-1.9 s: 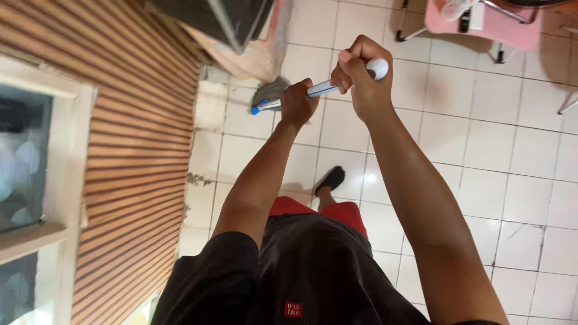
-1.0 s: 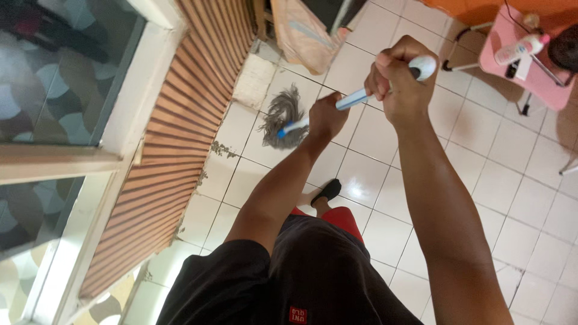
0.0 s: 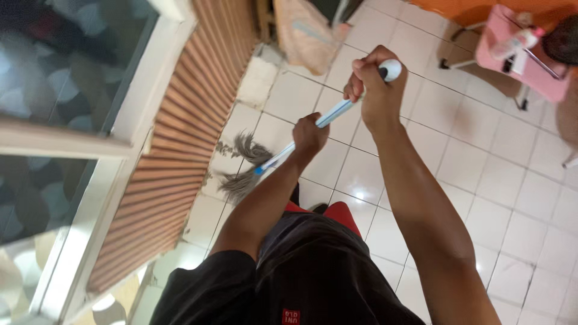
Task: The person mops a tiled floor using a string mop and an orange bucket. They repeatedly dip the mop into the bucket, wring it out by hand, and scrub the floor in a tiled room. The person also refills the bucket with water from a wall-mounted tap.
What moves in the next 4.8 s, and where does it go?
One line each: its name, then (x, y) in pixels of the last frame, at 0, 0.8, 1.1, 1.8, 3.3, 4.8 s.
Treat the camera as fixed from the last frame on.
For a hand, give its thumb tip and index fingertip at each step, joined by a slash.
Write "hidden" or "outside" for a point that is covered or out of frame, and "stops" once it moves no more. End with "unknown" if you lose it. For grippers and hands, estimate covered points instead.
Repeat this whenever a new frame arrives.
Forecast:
string mop with white and blue handle: (320, 123) (362, 147) (356, 137) (363, 182) (325, 239) (306, 232)
left hand: (326, 118)/(323, 120) (363, 152)/(359, 153) (359, 138)/(354, 136) (353, 195)/(351, 184) (316, 238)/(324, 233) (299, 229)/(306, 221)
right hand: (359, 62)/(366, 74) (416, 90)/(420, 105) (396, 126)/(399, 139) (413, 148)/(405, 162) (368, 259)/(358, 271) (362, 263)/(348, 267)

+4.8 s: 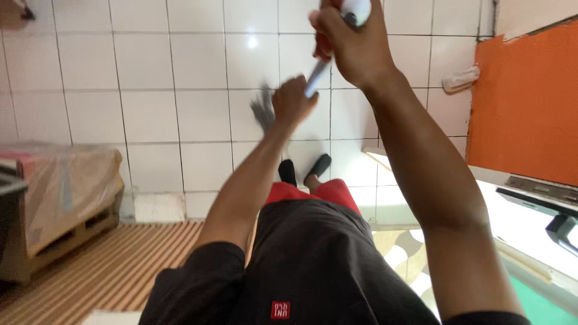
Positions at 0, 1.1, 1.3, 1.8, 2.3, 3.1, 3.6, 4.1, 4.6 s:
string mop with white and blue handle: (312, 86) (373, 124) (365, 126) (352, 101) (344, 85) (329, 103) (319, 96) (394, 113) (286, 127)
left hand: (315, 91)/(304, 86) (393, 127)/(387, 120) (370, 128)/(368, 120) (351, 102)/(347, 93) (343, 86)/(334, 86) (325, 102)/(320, 97) (315, 91)/(313, 89) (395, 110)/(387, 108) (282, 124)/(277, 125)
right hand: (314, 15)/(324, 30) (383, 101)/(391, 117) (397, 108)/(397, 118) (406, 70)/(407, 82) (397, 36)/(400, 53) (394, 87)/(395, 96) (387, 81)/(388, 89) (463, 71)/(470, 89) (327, 99)/(338, 107)

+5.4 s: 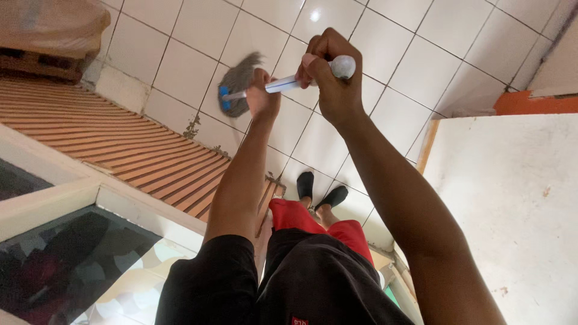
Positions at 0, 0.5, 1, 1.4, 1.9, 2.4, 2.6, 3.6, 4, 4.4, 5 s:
string mop with white and blue handle: (273, 87) (237, 93) (369, 117) (377, 146) (245, 100) (347, 134) (353, 162) (358, 172) (417, 228) outside (349, 312)
left hand: (272, 80)/(268, 82) (244, 83)/(229, 72) (376, 111)/(360, 117) (380, 147)/(371, 145) (246, 95)/(232, 83) (352, 131)/(344, 126) (355, 165)/(352, 156) (358, 166)/(360, 160) (409, 213)/(415, 208) outside (342, 309)/(349, 307)
right hand: (312, 60)/(320, 69) (266, 102)/(264, 107) (471, 101)/(460, 126) (455, 129)/(451, 148) (281, 116)/(278, 120) (383, 135)/(382, 152) (372, 155)/(371, 169) (399, 179)/(390, 195) outside outside outside

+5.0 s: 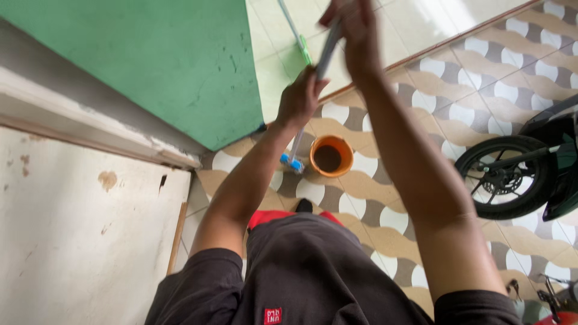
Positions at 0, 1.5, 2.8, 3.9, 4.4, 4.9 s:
string mop with white and blue handle: (318, 77) (386, 142) (401, 110) (499, 149) outside outside
orange bucket: (331, 156) (331, 156) (308, 179) (375, 141) (479, 83) outside
left hand: (324, 79)/(318, 75) (382, 152)/(383, 142) (320, 163)/(323, 167) (401, 143)/(392, 145) (483, 92)/(472, 92) outside
right hand: (342, 9)/(336, 7) (479, 74)/(470, 87) (350, 135)/(352, 141) (482, 129)/(475, 138) outside outside

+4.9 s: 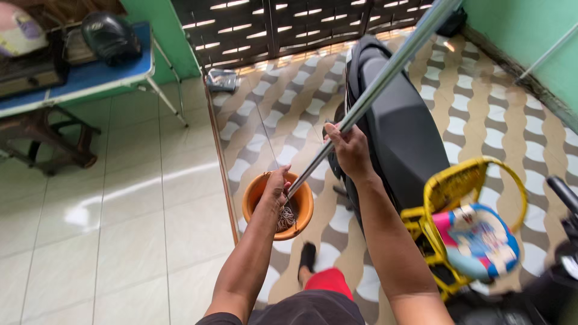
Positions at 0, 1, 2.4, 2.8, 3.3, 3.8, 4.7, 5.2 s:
string mop with white and blue handle: (348, 122) outside outside outside outside outside outside outside
orange bucket: (277, 206) (306, 9) outside (495, 7) (479, 33) stops
left hand: (287, 164)/(285, 172) outside outside outside (498, 1)/(496, 5) outside outside outside
right hand: (328, 125)/(331, 131) outside outside outside outside outside outside outside

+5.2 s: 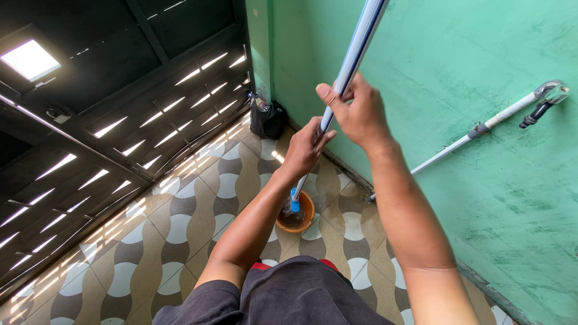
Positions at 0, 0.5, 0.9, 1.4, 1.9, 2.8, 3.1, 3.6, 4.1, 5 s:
string mop with white and blue handle: (325, 122) (318, 152) (328, 135) (315, 155) (347, 188) (339, 241) (347, 255) (306, 243) (311, 243) (344, 262)
left hand: (334, 134)/(326, 126) (319, 173)/(315, 162) (335, 145)/(325, 142) (317, 167)/(313, 161) (320, 187)/(334, 190) (289, 209)/(282, 216) (287, 208)/(289, 211) (289, 211)/(292, 213) (282, 206)/(292, 209) (291, 208)/(284, 208)
right hand: (321, 89)/(338, 90) (306, 152)/(318, 157) (328, 109)/(342, 111) (315, 135)/(327, 129) (311, 178)/(320, 179) (308, 226)/(310, 228) (304, 211)/(307, 214) (298, 200)/(287, 206) (299, 198)/(288, 207) (293, 219)/(294, 213)

